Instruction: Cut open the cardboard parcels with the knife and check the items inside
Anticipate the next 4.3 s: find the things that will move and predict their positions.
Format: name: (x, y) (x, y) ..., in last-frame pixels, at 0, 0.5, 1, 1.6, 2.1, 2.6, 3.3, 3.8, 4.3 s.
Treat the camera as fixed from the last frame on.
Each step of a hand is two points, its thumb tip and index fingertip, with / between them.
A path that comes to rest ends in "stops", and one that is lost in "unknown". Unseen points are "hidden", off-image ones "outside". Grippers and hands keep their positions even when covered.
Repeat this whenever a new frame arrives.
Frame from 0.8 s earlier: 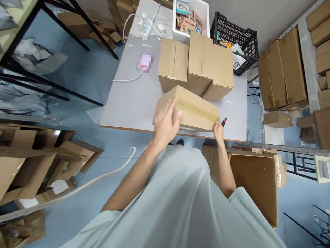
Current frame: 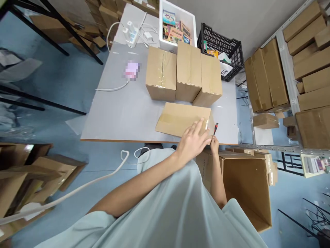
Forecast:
long taped cardboard parcel with white label: (185, 121) (169, 120) (167, 117) (156, 116) (167, 125) (159, 123) (159, 123) (162, 124) (165, 124)
short wide taped cardboard parcel: (161, 72) (161, 72) (161, 72) (161, 72) (161, 72) (160, 73) (189, 78) stops
tall taped cardboard parcel: (189, 70) (189, 70) (189, 70) (189, 70) (189, 70) (186, 72) (212, 79) (212, 73) (212, 73)
narrow taped cardboard parcel: (210, 79) (210, 79) (210, 79) (210, 79) (210, 79) (209, 79) (232, 85) (231, 80) (231, 80)
red and black utility knife: (216, 128) (216, 128) (216, 128) (216, 128) (216, 128) (216, 128) (216, 128) (214, 128) (206, 122)
left hand: (207, 139)/(207, 129) (134, 120)/(137, 111) (135, 116)/(139, 118) (127, 118)/(132, 119) (137, 118)/(137, 117) (162, 75)/(152, 76) (188, 86)/(181, 83) (162, 94)/(151, 86) (144, 104)/(132, 92)
right hand: (214, 134)/(210, 132) (196, 123)/(197, 120) (150, 120)/(163, 111) (135, 123)/(147, 108) (193, 126)/(196, 125) (213, 93)/(219, 97) (235, 97)/(233, 99) (211, 127)/(218, 127) (207, 120)/(207, 120)

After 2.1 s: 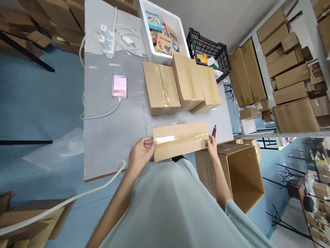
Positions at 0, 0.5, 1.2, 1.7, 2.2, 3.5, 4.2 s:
long taped cardboard parcel with white label: (181, 141) (172, 140) (172, 140) (175, 140) (178, 139) (183, 137) (182, 136)
short wide taped cardboard parcel: (161, 87) (161, 89) (187, 89) stops
tall taped cardboard parcel: (188, 81) (187, 85) (210, 87) (210, 83) stops
narrow taped cardboard parcel: (208, 88) (209, 90) (227, 92) (227, 88) stops
red and black utility knife: (214, 132) (214, 132) (214, 132) (215, 131) (212, 129) (164, 147) (170, 142)
left hand: (156, 143)/(153, 141) (168, 95)/(156, 95) (190, 98)/(181, 95) (172, 113)/(158, 106) (161, 128)/(144, 118) (173, 148)/(165, 130) (172, 147)/(163, 130)
right hand: (206, 138)/(206, 135) (213, 102)/(216, 103) (230, 102)/(226, 102) (212, 129)/(216, 128) (210, 126)/(209, 125) (167, 144)/(172, 142) (164, 142)/(167, 140)

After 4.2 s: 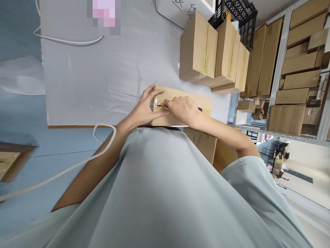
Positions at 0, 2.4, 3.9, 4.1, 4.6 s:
long taped cardboard parcel with white label: (180, 107) (195, 106) (197, 107) stops
red and black utility knife: (173, 106) (229, 110) (188, 108) (188, 115) (202, 126)
right hand: (163, 106)/(165, 105) (222, 110)/(220, 106) (186, 116)/(185, 114) (187, 122)/(186, 119) (195, 134)/(194, 126)

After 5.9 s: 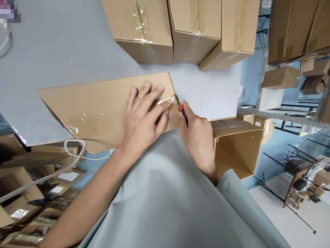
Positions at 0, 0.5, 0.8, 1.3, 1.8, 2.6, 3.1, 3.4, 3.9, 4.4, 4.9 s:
long taped cardboard parcel with white label: (111, 112) (107, 112) (111, 111) (98, 120) (58, 134) (85, 117) (78, 116) (83, 116) (86, 115) (117, 110) (125, 109)
red and black utility knife: (182, 110) (178, 104) (183, 121) (204, 111) (185, 110) (139, 106) (75, 120) (75, 118) (111, 116) (182, 112) (212, 104)
left hand: (168, 112)/(172, 102) (168, 113)/(173, 103) (168, 114)/(174, 103) (152, 122)/(148, 101) (61, 136)/(55, 110) (35, 127)/(46, 104) (52, 129)/(63, 109) (59, 128)/(65, 108) (45, 129)/(56, 107) (101, 114)/(93, 96) (114, 107)/(98, 88)
right hand: (180, 114)/(182, 102) (175, 109)/(180, 99) (184, 125)/(184, 119) (197, 112)/(197, 110) unknown

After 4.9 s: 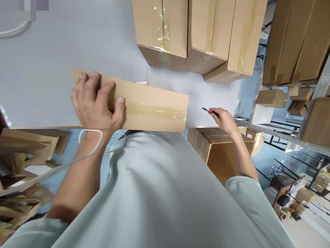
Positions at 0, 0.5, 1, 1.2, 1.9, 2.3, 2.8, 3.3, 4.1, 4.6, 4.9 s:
long taped cardboard parcel with white label: (134, 105) (116, 105) (147, 110) (145, 111) (91, 115) (102, 115) (100, 115) (97, 120) (110, 110) (123, 105) (122, 104)
red and black utility knife: (212, 112) (180, 112) (173, 97) (171, 100) (61, 139) (59, 138) (64, 137) (95, 156) (190, 128) (184, 116) (183, 114)
left hand: (125, 102)/(114, 83) (49, 84)/(22, 70) (109, 91)/(120, 89) (74, 88)/(89, 78) (39, 99)/(78, 88) (71, 100)/(83, 89) (67, 100)/(81, 89) (55, 102)/(77, 91) (139, 107)/(148, 95) (175, 112)/(180, 108) (174, 110)/(178, 107)
right hand: (211, 113)/(208, 111) (181, 104)/(179, 110) (180, 100)/(186, 93) (177, 101)/(186, 92) (79, 140)/(94, 119) (80, 144)/(101, 122) (88, 153)/(103, 128) (105, 164)/(117, 141) (189, 124)/(187, 123) (182, 119)/(179, 106) (182, 117)/(180, 105)

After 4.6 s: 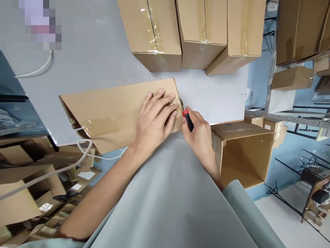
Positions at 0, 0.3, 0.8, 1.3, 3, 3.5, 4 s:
long taped cardboard parcel with white label: (123, 115) (121, 114) (117, 113) (118, 114) (159, 104) (104, 105) (107, 106)
red and black utility knife: (187, 116) (185, 114) (181, 107) (183, 117) (200, 118) stops
right hand: (185, 119)/(181, 107) (184, 118)/(182, 105) (181, 115)/(181, 109) (181, 123)/(182, 113) (179, 90)/(197, 69) unknown

